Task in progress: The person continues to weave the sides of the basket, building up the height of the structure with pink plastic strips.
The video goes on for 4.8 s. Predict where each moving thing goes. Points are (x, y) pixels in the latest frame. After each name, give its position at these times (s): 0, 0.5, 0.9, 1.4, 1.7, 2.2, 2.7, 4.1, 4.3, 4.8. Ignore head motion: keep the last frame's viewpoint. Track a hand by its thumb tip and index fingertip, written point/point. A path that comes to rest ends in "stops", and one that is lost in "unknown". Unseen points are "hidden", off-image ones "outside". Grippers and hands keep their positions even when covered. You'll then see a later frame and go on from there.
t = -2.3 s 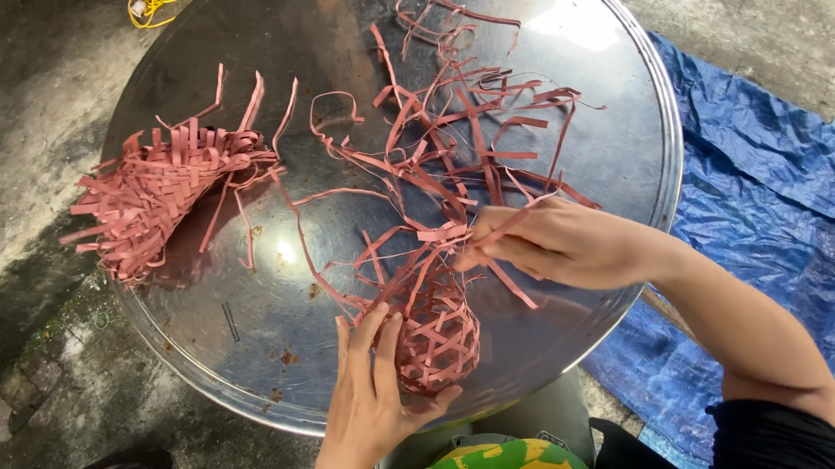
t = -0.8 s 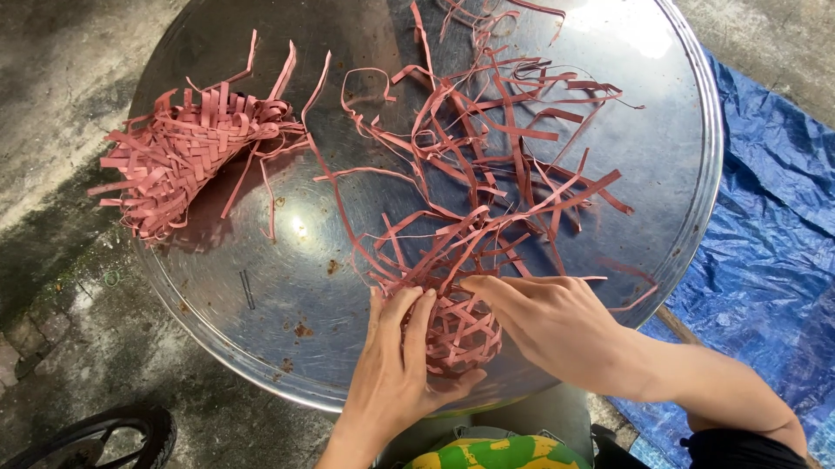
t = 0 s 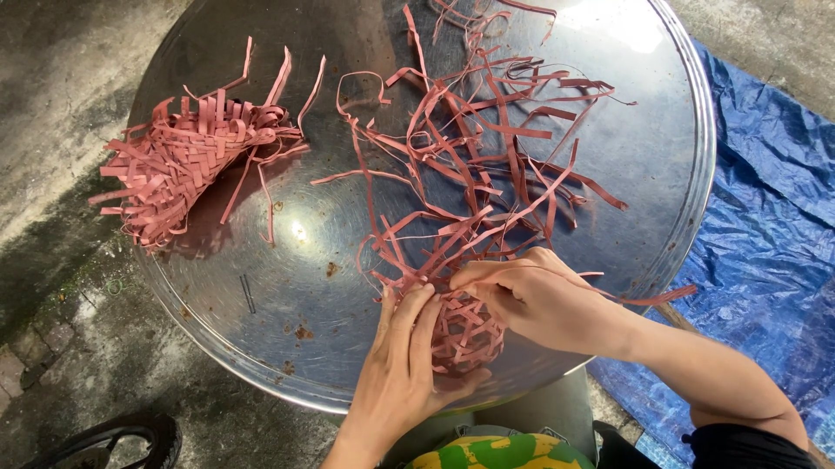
small pink open-weave basket: (459, 328) (462, 327) (465, 328) (465, 331) (464, 332) (464, 328) (466, 327) (453, 339) (455, 343) (467, 347)
left hand: (491, 369)/(437, 301) (491, 366)/(441, 295) (491, 367)/(445, 296) (489, 369)/(450, 297) (487, 369)/(448, 296) (487, 369)/(448, 294) (487, 367)/(447, 292) (495, 392)/(431, 296) (438, 358)/(417, 311) (440, 318)/(450, 307)
right hand: (472, 283)/(455, 298) (478, 280)/(451, 291) (487, 286)/(486, 295) (483, 286)/(481, 298) (489, 283)/(498, 303) (513, 302)/(502, 272) (532, 284)/(533, 293) (460, 312)/(447, 302) (459, 313)/(444, 310) (462, 319)/(471, 318)

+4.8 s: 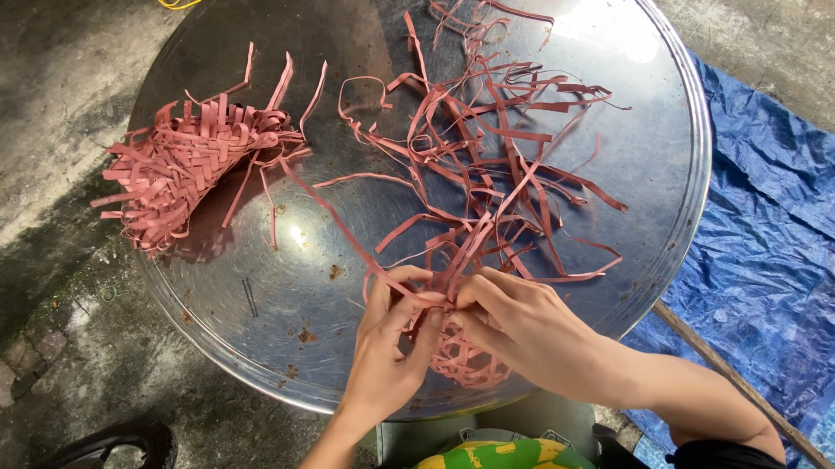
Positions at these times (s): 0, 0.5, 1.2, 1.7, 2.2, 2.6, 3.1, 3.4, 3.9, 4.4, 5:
small pink open-weave basket: (463, 343) (470, 343) (471, 341) (483, 331) (487, 334) (485, 334) (488, 333) (485, 333) (477, 341) stops
left hand: (436, 315)/(447, 304) (443, 326)/(453, 310) (455, 330)/(453, 306) (445, 319)/(446, 309) (448, 319)/(446, 296) (440, 328)/(460, 297) (444, 327)/(466, 293) (445, 318)/(443, 294) (450, 313)/(456, 298) (458, 328)/(452, 291) (492, 382)/(445, 291)
right hand: (458, 316)/(467, 314) (465, 315)/(477, 316) (458, 307)/(469, 297) (550, 276)/(551, 256) (518, 291)/(520, 280) (512, 284)/(514, 284) (517, 283)/(522, 279) (506, 311)/(513, 303) (469, 303)/(478, 298) (468, 300)/(478, 297) (469, 292)/(478, 288)

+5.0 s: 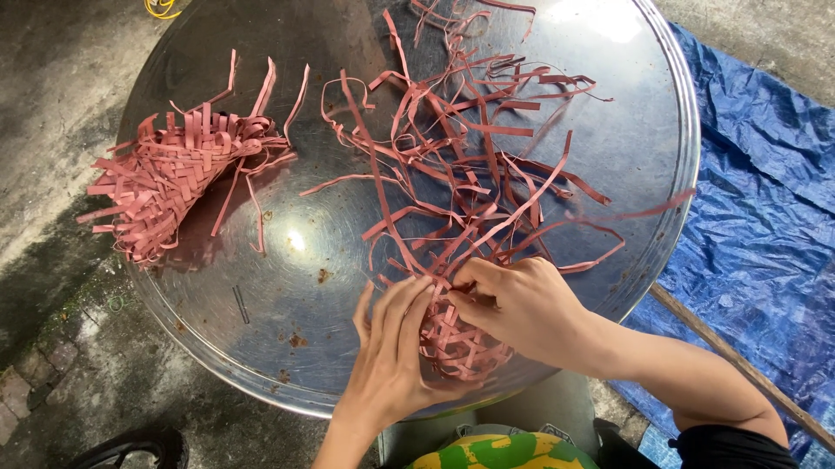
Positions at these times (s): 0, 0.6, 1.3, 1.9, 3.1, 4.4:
left hand: (481, 379)/(429, 290) (478, 383)/(432, 286) (484, 375)/(452, 308) (489, 382)/(453, 319) (473, 382)/(458, 305) (469, 385)/(455, 301)
right hand: (455, 290)/(464, 286) (478, 303)/(471, 303) (480, 301)/(479, 295) (461, 302)/(484, 306) (474, 301)/(481, 295) (472, 342)/(473, 345)

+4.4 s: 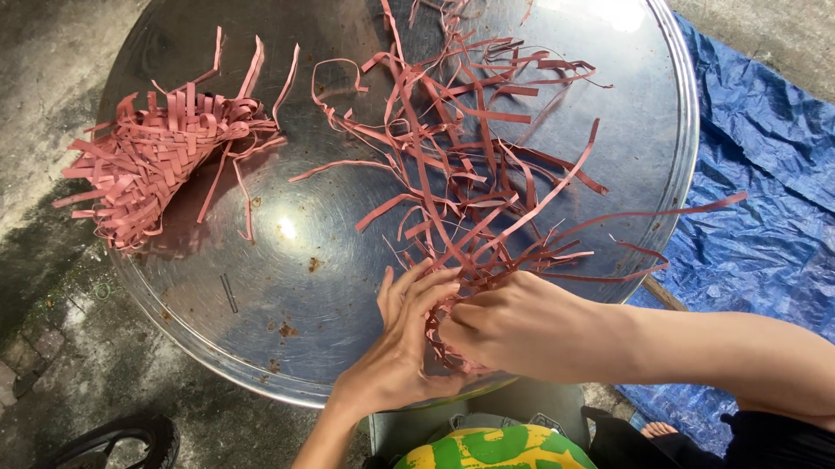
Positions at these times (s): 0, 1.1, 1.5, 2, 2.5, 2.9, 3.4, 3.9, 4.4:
small pink open-weave basket: (459, 328) (464, 325) (460, 309) (454, 280) stops
left hand: (469, 374)/(457, 290) (467, 371)/(443, 276) (444, 360)/(410, 284) (451, 356)/(396, 263) (405, 281)/(432, 267) (418, 273)/(424, 275) (459, 342)/(433, 265) (471, 322)/(434, 272) (481, 347)/(415, 252)
right hand: (473, 331)/(475, 334) (495, 318)/(477, 310) (520, 316)/(519, 280) (471, 299)/(486, 276) (472, 294)/(489, 274) (467, 298)/(484, 272) (473, 288)/(489, 268) (473, 292)/(468, 260) (480, 284)/(475, 253)

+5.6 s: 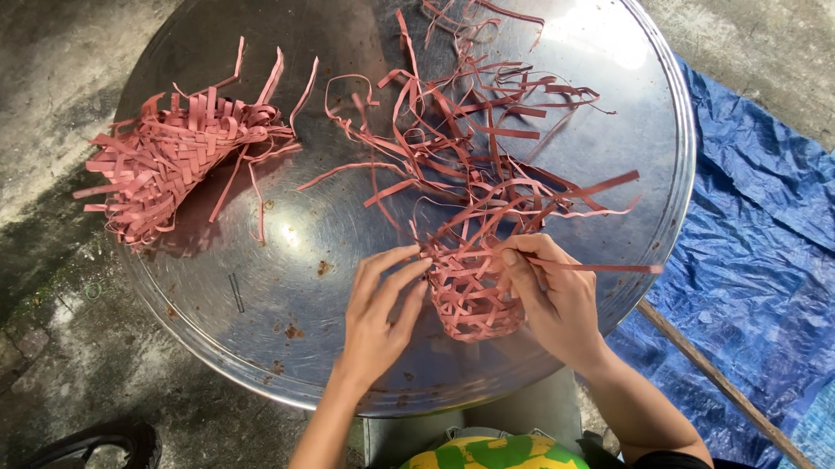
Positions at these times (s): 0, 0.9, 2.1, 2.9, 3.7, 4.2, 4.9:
small pink open-weave basket: (475, 290) (474, 301) (477, 300) (485, 310) (430, 293) (428, 297) (420, 305)
tangle of loose pink strips: (467, 130) (467, 130) (467, 130) (467, 130) (467, 130) (479, 137) (491, 124)
left hand: (425, 286)/(430, 262) (433, 272)/(437, 263) (489, 349)/(450, 275) (481, 296)/(454, 226) (423, 285)/(414, 225) (407, 296)/(400, 241) (398, 297)/(398, 250)
right hand: (513, 253)/(497, 256) (505, 258)/(493, 267) (506, 262)/(495, 266) (505, 285)/(491, 278) (590, 244)/(581, 237) (491, 221)/(480, 212) (531, 106)/(525, 111)

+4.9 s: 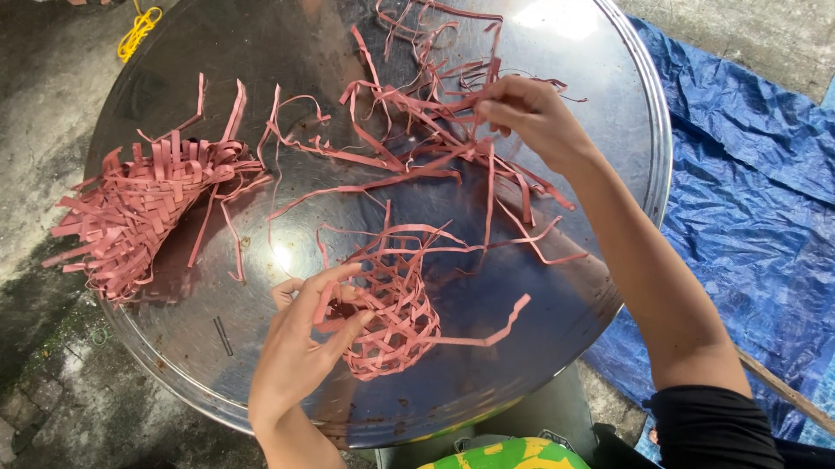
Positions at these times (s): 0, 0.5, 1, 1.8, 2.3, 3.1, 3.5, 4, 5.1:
small pink open-weave basket: (389, 320) (388, 317) (379, 322) (379, 323) (374, 327) (378, 327) (363, 337) (372, 342) (374, 323)
tangle of loose pink strips: (447, 128) (448, 126) (452, 129) (428, 131) (423, 133) (435, 123) (395, 154) stops
left hand: (364, 316)/(361, 268) (363, 315)/(355, 267) (353, 319)/(347, 280) (356, 319)/(351, 279) (353, 319)/(353, 294) (357, 322)/(358, 284) (350, 322)/(355, 285) (346, 324)/(347, 269) (349, 305)/(352, 257)
right hand: (479, 107)/(474, 112) (485, 127)/(474, 128) (489, 159)/(505, 167) (461, 180)/(453, 174) (487, 90)/(483, 100) (456, 68)/(450, 58) (480, 74)/(465, 47) (477, 108)/(478, 116) (376, 291)/(373, 284)

